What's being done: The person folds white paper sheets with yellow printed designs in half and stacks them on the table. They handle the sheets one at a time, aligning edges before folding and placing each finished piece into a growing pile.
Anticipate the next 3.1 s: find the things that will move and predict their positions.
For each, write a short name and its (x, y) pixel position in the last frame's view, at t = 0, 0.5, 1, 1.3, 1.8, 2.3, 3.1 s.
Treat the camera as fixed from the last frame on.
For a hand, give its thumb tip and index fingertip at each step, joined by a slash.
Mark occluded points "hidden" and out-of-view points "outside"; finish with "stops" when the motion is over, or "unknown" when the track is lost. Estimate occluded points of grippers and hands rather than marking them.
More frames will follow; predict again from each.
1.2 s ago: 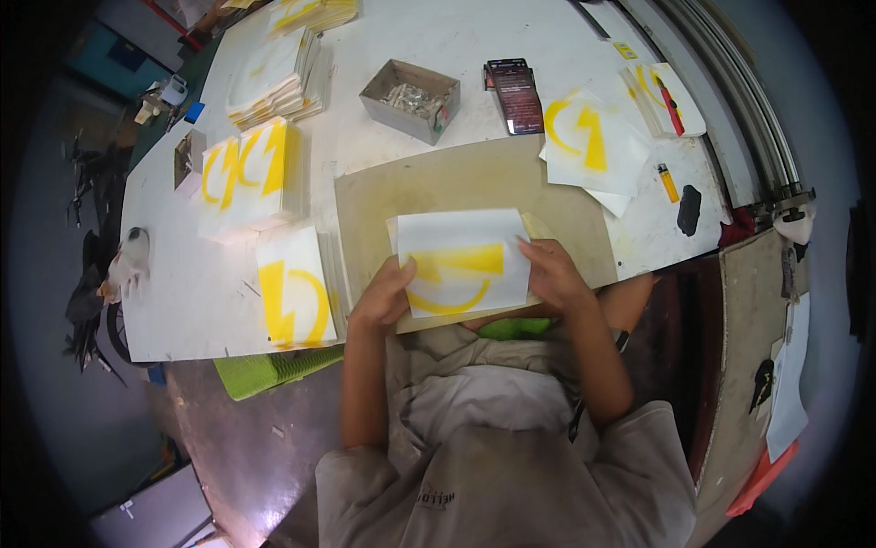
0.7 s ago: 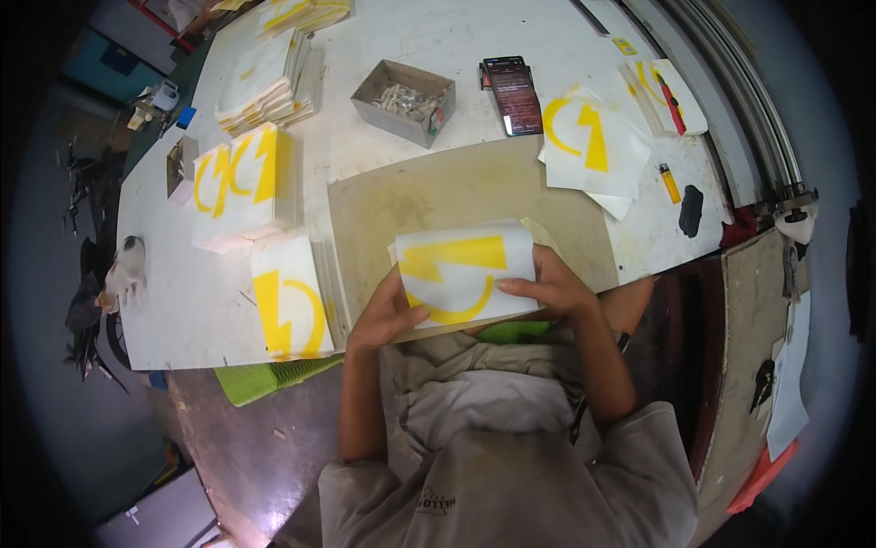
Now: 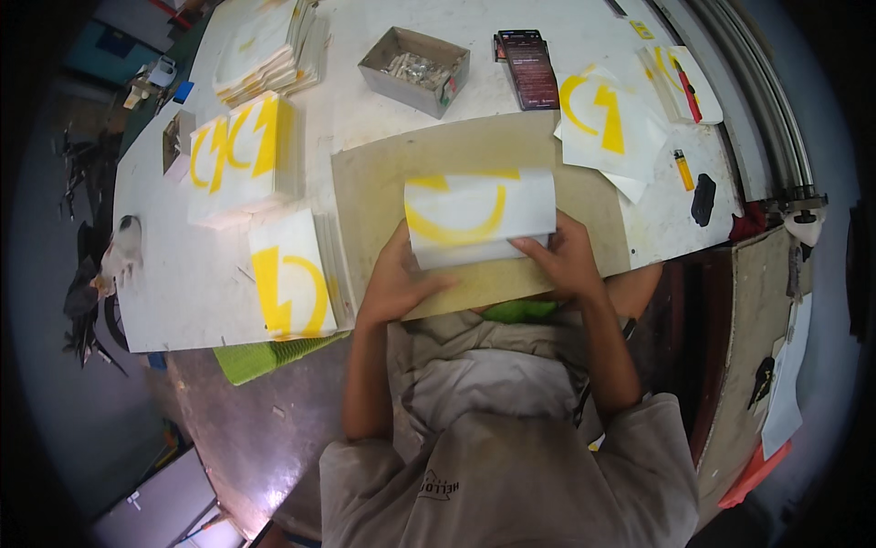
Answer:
left hand: (449, 260)/(431, 211) (470, 269)/(479, 245) (471, 290)/(481, 262) (479, 310)/(473, 269) (495, 310)/(480, 268) (461, 317)/(430, 273) (478, 301)/(471, 272)
right hand: (512, 246)/(514, 217) (524, 238)/(539, 203) (521, 283)/(520, 266) (518, 295)/(518, 274) (537, 308)/(545, 286) (492, 306)/(495, 275) (450, 229)/(446, 182)

